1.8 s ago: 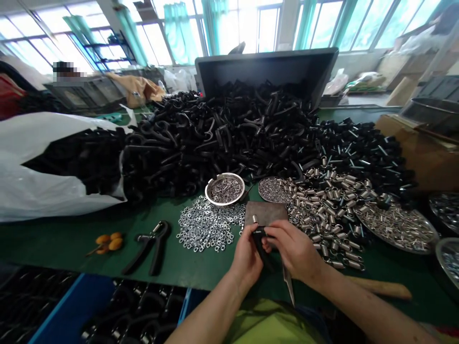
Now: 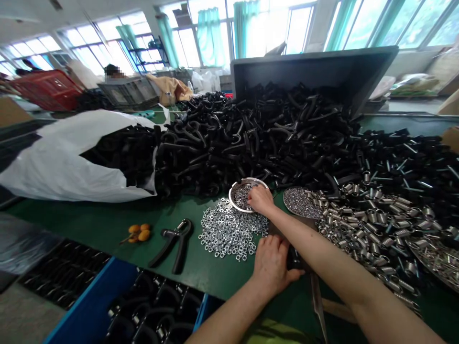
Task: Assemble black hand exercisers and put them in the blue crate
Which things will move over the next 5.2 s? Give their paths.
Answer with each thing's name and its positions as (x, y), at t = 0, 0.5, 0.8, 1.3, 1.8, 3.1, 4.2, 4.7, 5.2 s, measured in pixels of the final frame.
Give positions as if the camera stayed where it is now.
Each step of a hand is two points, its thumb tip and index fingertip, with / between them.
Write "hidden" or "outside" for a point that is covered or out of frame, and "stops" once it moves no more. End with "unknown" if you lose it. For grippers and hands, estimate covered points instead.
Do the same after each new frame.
wooden-handled hammer: (346, 312) (346, 312) (346, 312) (346, 312) (346, 312) (346, 312) (346, 312) (346, 312) (391, 328)
left hand: (303, 276)/(292, 243) (302, 275)/(291, 246) (301, 274)/(293, 247) (301, 273)/(295, 242) (302, 275)/(299, 243) (281, 230)/(289, 240) (281, 233)/(288, 240) (300, 267)/(296, 241) (298, 269)/(292, 244)
right hand: (248, 201)/(249, 202) (264, 194)/(258, 191) (296, 231)/(295, 233) (298, 245)/(296, 248) (302, 201)/(300, 203) (298, 241)/(300, 244) (296, 246)/(304, 248) (298, 244)/(293, 244) (359, 322)/(353, 311)

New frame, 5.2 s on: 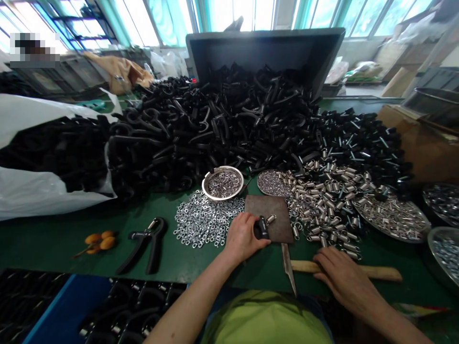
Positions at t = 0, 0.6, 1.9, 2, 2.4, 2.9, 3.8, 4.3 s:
black hand exerciser with spring: (261, 227) (261, 229) (277, 231) (274, 230) (272, 232) (269, 243) (275, 252) (262, 235)
wooden-handled hammer: (336, 269) (324, 244) hidden hidden hidden (339, 275) stops
black hooked exerciser handle: hidden hidden hidden hidden (131, 130) (238, 224) (252, 236) (243, 229)
left hand: (269, 242)/(264, 222) (269, 243)/(261, 222) (220, 190)/(221, 181) (172, 159)/(175, 150) (139, 133)/(148, 133) (259, 236)/(250, 223) (283, 251)/(270, 238) (267, 244)/(246, 206)
right hand: (319, 272)/(315, 265) (296, 228)/(287, 214) (269, 218)/(268, 215) (271, 221)/(267, 220) (270, 221)/(266, 219) (274, 218)/(265, 223) (274, 234)/(268, 237) (274, 219)/(266, 228)

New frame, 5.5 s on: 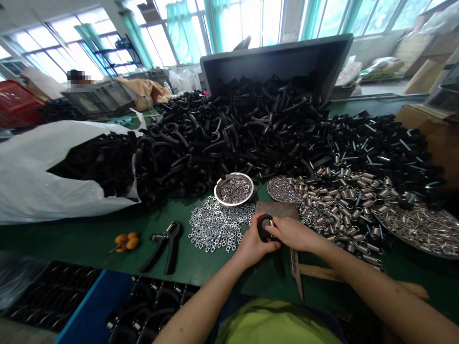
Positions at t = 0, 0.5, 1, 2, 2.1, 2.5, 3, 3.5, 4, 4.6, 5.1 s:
wooden-handled hammer: (348, 277) (348, 277) (348, 277) (348, 277) (348, 277) (351, 282) (322, 244) (332, 263) (367, 298) (352, 287) (352, 287)
black hooked exerciser handle: (262, 229) (255, 238) (255, 238) (260, 228) (260, 227) (261, 224) (260, 224) (258, 228) (257, 230) (284, 235) (285, 238)
left hand: (279, 246)/(267, 216) (233, 193)/(232, 193) (235, 192)/(236, 192) (266, 226)/(263, 228) (266, 227)/(264, 228) (269, 230)/(267, 230) (264, 235)/(267, 231) (263, 238)/(261, 227) (259, 236)/(263, 226) (286, 244)/(286, 234) (273, 201)/(275, 197)
right hand: (268, 227)/(272, 230) (237, 192)/(239, 190) (240, 187)/(239, 187) (268, 216)/(264, 214) (274, 219)/(270, 214) (329, 279)/(324, 274) (291, 224)/(286, 219) (300, 245)/(289, 231) (334, 284)/(321, 261) (315, 231)/(307, 226) (290, 190)/(289, 191)

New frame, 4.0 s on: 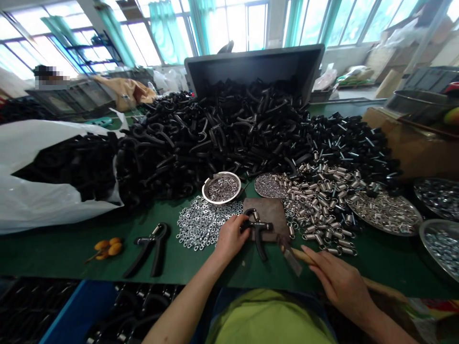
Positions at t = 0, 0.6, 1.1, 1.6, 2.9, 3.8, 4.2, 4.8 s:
black hand exerciser with spring: (256, 232) (260, 223) (263, 225) (263, 225) (265, 228) stops
wooden-handled hammer: (337, 272) (329, 267) (329, 267) (329, 267) (329, 267) (336, 251) (317, 226) (318, 227)
black hooked exerciser handle: (245, 225) (269, 227) (271, 229) stops
left hand: (246, 230)/(249, 220) (269, 233)/(270, 225) (259, 196)/(260, 192) (264, 185)/(265, 185) (266, 219)/(263, 218) (268, 222)/(264, 220) (268, 222)/(264, 220) (262, 231)/(254, 213)
right hand: (312, 265)/(301, 246) (296, 221)/(290, 217) (274, 185)/(274, 187) (281, 182)/(277, 183) (267, 209)/(267, 207) (317, 247)/(307, 237) (296, 214)/(287, 203) (304, 220)/(294, 205)

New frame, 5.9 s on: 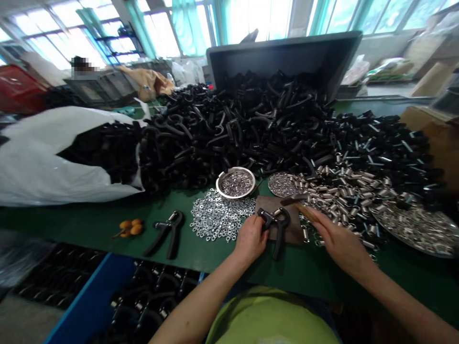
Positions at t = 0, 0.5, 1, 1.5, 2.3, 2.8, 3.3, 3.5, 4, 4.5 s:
black hand exerciser with spring: (275, 227) (165, 234) stops
wooden-handled hammer: (330, 232) (335, 251) (340, 271) stops
black hooked exerciser handle: (281, 230) (171, 236) stops
black straight exerciser handle: hidden hidden hidden (240, 142) (218, 232) (244, 242) (245, 237) (249, 240) (263, 254) (280, 250)
steel coil spring: hidden hidden hidden hidden (369, 169) (307, 230) (286, 241) (284, 244) (287, 233) (288, 233)
left hand: (265, 233)/(266, 229) (157, 234)/(155, 235) (245, 164)/(250, 159) (247, 149)/(248, 147) (226, 230)/(226, 229) (236, 236)/(243, 232) (265, 239)/(263, 235) (276, 249)/(275, 242) (279, 244)/(274, 245) (298, 257)/(290, 252)

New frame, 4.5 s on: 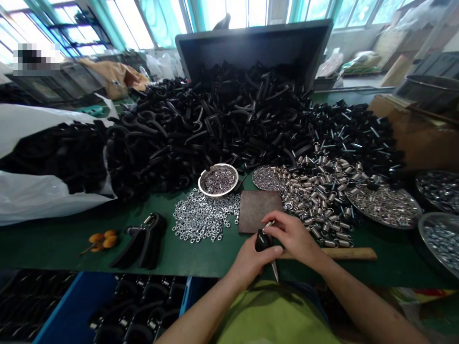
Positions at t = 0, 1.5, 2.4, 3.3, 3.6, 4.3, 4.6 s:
black straight exerciser handle: (263, 244) (259, 247) (243, 236) (244, 235) (242, 234) (237, 234) (237, 233)
steel coil spring: (269, 226) (269, 226) (237, 213) (235, 211) (234, 211) stops
black adjustment knob screw: hidden hidden (294, 153) (254, 220) (253, 219) (248, 222) (249, 223)
left hand: (279, 248)/(273, 244) (263, 229)/(270, 243) (241, 211)/(244, 221) (242, 214)/(245, 222) (239, 215)/(242, 222) (235, 216)/(239, 222) (235, 216)/(239, 224)
right hand: (266, 230)/(261, 228) (295, 173)/(290, 175) (295, 152)/(292, 150) (251, 222)/(250, 218) (252, 222)/(251, 220) (249, 226)/(248, 221) (247, 226)/(250, 225)

